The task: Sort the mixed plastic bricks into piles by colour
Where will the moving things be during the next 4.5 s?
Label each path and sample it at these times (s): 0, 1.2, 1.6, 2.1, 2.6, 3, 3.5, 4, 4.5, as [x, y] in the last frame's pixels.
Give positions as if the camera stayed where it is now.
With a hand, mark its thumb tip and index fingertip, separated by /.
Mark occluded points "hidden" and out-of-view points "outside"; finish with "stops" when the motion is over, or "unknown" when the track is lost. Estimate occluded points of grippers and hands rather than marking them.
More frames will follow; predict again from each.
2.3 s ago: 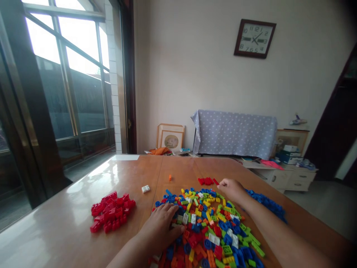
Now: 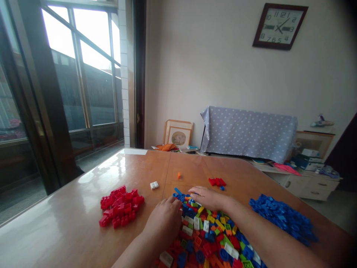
orange brick: [179, 176] [179, 176] [179, 176] [178, 176] [176, 185] [174, 194] stops
blue brick: hidden hidden hidden hidden hidden hidden [183, 185] [193, 185] [193, 185]
left hand: [180, 211]/[183, 211] [169, 212]/[171, 208] [169, 217]/[171, 212] stops
right hand: [191, 197]/[187, 195] [174, 191]/[173, 195] [175, 202]/[171, 204] [175, 182]/[175, 179] unknown

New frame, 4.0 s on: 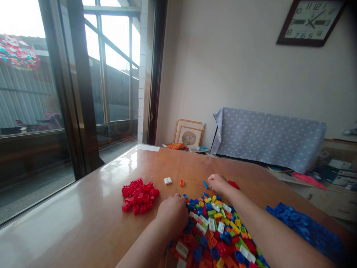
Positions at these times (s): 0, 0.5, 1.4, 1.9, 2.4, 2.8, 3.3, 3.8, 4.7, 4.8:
left hand: [186, 208]/[184, 209] [186, 209]/[184, 209] [191, 208]/[188, 208] [201, 218]/[197, 210] [214, 230]/[213, 213] [232, 260]/[225, 224] [222, 240]/[223, 223] [217, 231]/[221, 228] [218, 223]/[223, 216] [219, 226]/[227, 219]
right hand: [205, 184]/[208, 188] [201, 182]/[196, 180] [210, 190]/[203, 188] [232, 225]/[223, 221] [267, 242]/[257, 239] outside/[268, 242] [253, 244]/[246, 218] [241, 213]/[236, 202] [262, 213]/[261, 220] [258, 215]/[257, 220]

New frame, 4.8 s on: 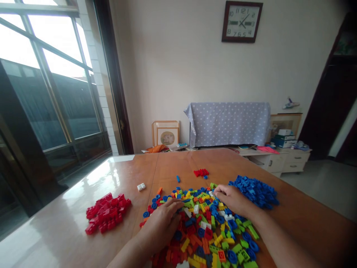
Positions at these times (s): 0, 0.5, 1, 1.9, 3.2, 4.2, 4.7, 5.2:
blue brick: hidden hidden hidden [175, 202] [176, 177] stops
left hand: [179, 216]/[187, 207] [185, 219]/[190, 204] [192, 215]/[199, 206] [184, 203]/[181, 207] [175, 180]/[173, 178] [179, 179]/[178, 177] [187, 182]/[188, 181] [191, 201]/[198, 198]
right hand: [216, 194]/[217, 198] [225, 195]/[225, 199] [213, 204]/[210, 204] [215, 195]/[214, 198] [214, 194]/[215, 198] [216, 192]/[215, 195] stops

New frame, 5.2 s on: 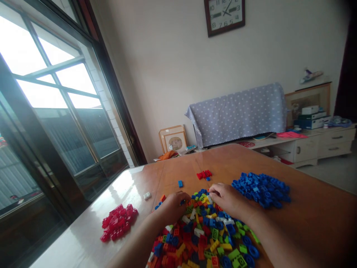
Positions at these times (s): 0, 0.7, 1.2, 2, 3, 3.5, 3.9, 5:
blue brick: [182, 202] hidden hidden [242, 179] hidden hidden hidden hidden
left hand: [185, 207]/[193, 202] [176, 210]/[182, 206] [193, 193]/[191, 189] [175, 187]/[174, 187] [159, 190]/[160, 188] [165, 219]/[168, 214] [167, 206]/[172, 205] [185, 215]/[185, 211]
right hand: [213, 194]/[211, 196] [211, 196]/[211, 199] [203, 203]/[198, 192] [243, 182]/[239, 179] [222, 190]/[220, 191] [216, 193]/[216, 194] [215, 193]/[214, 194] [212, 199]/[207, 192]

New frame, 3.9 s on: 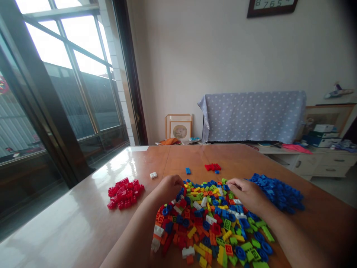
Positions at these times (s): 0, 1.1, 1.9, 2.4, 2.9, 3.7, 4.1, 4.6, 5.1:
white brick: hidden hidden [212, 193] [185, 171] hidden hidden [158, 175] stops
white brick: hidden hidden hidden [182, 204] [182, 204] [182, 204] [182, 204] [171, 192] [163, 184]
left hand: [179, 189]/[182, 188] [197, 200]/[196, 196] [210, 201]/[209, 194] [184, 176]/[184, 175] [161, 181]/[161, 182] [163, 178]/[164, 175] [172, 197]/[175, 195] [175, 200]/[175, 198] [164, 179]/[163, 181]
right hand: [230, 186]/[227, 187] [225, 191]/[220, 183] [214, 192]/[214, 192] [217, 192]/[214, 193] [221, 189]/[220, 193] [223, 187]/[220, 191] [222, 187]/[220, 191] stops

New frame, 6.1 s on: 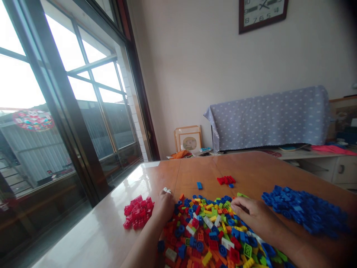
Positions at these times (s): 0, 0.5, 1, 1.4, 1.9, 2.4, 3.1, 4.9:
left hand: [172, 199]/[174, 202] [173, 197]/[173, 201] [173, 199]/[173, 200] [182, 201]/[184, 199] [193, 217]/[195, 217] [185, 217]/[190, 216] [185, 223]/[191, 227] [186, 220]/[188, 220]
right hand: [234, 207]/[235, 213] [234, 206]/[235, 212] [235, 206]/[236, 212] [235, 207]/[237, 212] [236, 206]/[237, 211] [239, 203]/[239, 207] [221, 210]/[219, 210] [228, 177]/[230, 178]

